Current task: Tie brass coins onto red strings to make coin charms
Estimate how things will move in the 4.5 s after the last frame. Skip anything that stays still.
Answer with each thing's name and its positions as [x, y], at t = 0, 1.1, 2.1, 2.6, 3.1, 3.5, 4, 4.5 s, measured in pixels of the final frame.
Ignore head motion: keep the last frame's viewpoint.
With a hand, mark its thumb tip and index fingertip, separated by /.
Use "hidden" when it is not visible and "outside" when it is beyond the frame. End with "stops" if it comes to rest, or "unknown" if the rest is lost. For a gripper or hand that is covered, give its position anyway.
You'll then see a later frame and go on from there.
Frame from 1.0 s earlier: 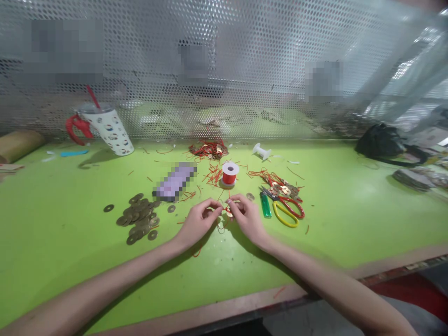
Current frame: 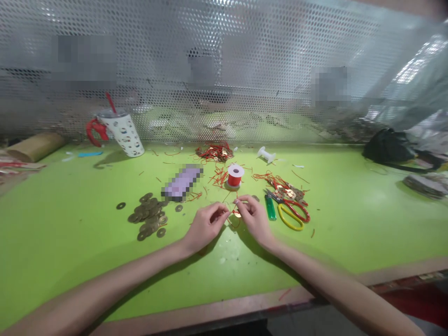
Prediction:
purple smartphone: [182, 182] [182, 182] [153, 183] [122, 198] [50, 234] hidden hidden hidden
brass coin on red string: [237, 214] [234, 215] [237, 216] [236, 215] [235, 216] [237, 204] [237, 202] [234, 199]
left hand: [230, 213]/[228, 218] [223, 222]/[222, 226] [157, 190]/[140, 182] unknown
right hand: [234, 200]/[234, 205] [233, 203]/[234, 209] [235, 203]/[236, 209] [233, 203]/[234, 210] [234, 203]/[234, 209] [238, 199]/[238, 202] [241, 195]/[238, 195] [235, 201]/[235, 204]

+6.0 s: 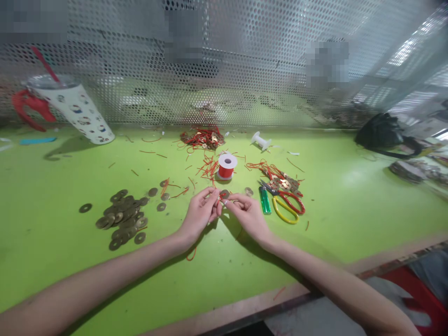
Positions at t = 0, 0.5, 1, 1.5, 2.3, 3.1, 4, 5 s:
brass coin on red string: [224, 195] [232, 193] [234, 193] [234, 192] [237, 187] [228, 193] [226, 191] [231, 191]
left hand: [223, 189]/[222, 199] [231, 197]/[229, 201] [233, 201]/[231, 208] [233, 204]/[229, 201] [228, 227]/[227, 232] [233, 199]/[226, 202] [229, 191]/[226, 199] [233, 198]/[230, 203]
right hand: [223, 200]/[224, 207] [231, 192]/[232, 199] [232, 189]/[234, 198] [233, 189]/[233, 198] [236, 182]/[238, 193] [227, 191]/[229, 196] [228, 192]/[230, 196] [230, 190]/[226, 194]

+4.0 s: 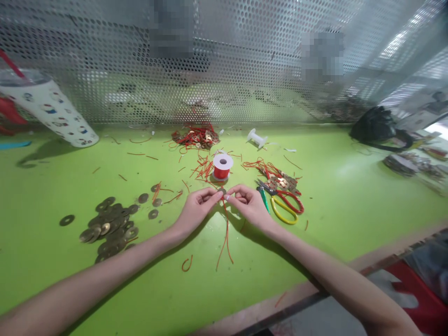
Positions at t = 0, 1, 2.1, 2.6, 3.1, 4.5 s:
right hand: [225, 195]/[227, 199] [226, 193]/[223, 196] [233, 187]/[237, 202] [228, 190]/[234, 205] [226, 190]/[233, 207] [225, 198]/[219, 194]

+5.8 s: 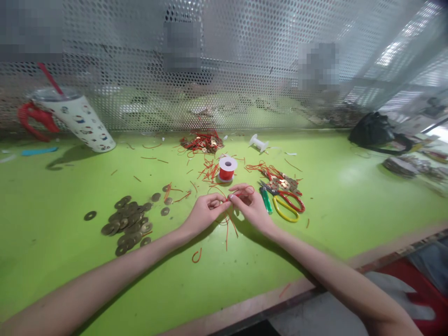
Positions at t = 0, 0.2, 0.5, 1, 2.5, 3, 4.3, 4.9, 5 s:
brass coin on red string: [229, 198] [230, 201] [231, 209] [222, 200] [226, 196] [223, 195] [234, 181] [219, 192] [213, 190]
left hand: [234, 204]/[227, 209] [235, 206]/[227, 211] [235, 214]/[227, 219] unknown
right hand: [230, 194]/[230, 192] [234, 184]/[230, 199] [232, 188]/[237, 205] [220, 197]/[226, 207] [230, 183]/[226, 189] [233, 182]/[232, 189] [234, 176]/[238, 183] [222, 192]/[222, 193] [226, 186]/[226, 186]

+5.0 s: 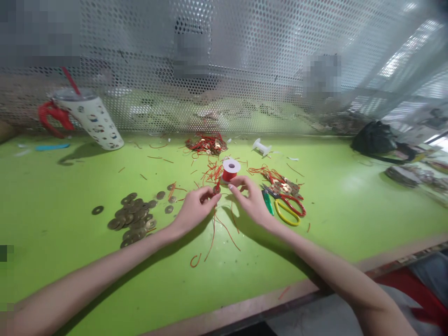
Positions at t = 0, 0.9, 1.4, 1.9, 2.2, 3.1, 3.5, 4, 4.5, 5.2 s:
brass coin on red string: [216, 190] [226, 196] [225, 184] [225, 185] [224, 197] [220, 202] stops
left hand: [223, 196]/[216, 204] [234, 203]/[232, 184] [230, 194]/[228, 201] [224, 196]/[225, 205] [225, 224]/[224, 227] [223, 230]/[225, 227] [225, 232]/[226, 224] [215, 211]/[216, 228] [212, 206]/[212, 214] [216, 225]/[221, 226]
right hand: [228, 187]/[229, 188] [226, 191]/[220, 189] [226, 182]/[228, 183] [226, 182]/[227, 180] [224, 193]/[225, 192] [218, 194]/[220, 185] [229, 205]/[227, 210] [244, 201]/[246, 205] [248, 199]/[252, 200] [238, 201]/[239, 207]

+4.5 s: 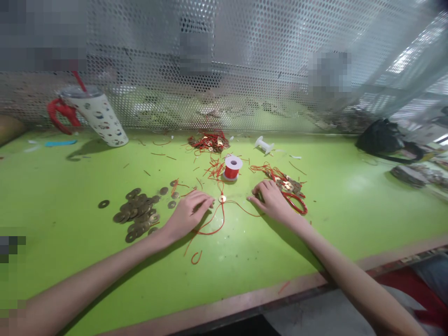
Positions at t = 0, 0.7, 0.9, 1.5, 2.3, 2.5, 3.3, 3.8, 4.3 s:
left hand: [214, 202]/[214, 210] [218, 221]/[222, 222] [220, 222]/[230, 222] [225, 220]/[230, 218] [227, 246]/[232, 247] [230, 261]/[236, 261] [228, 259]/[237, 261] [230, 270]/[234, 268] [230, 277]/[238, 273]
right hand: [249, 196]/[254, 197] [239, 198]/[241, 203] [230, 201]/[228, 204] [224, 204]/[221, 205] stops

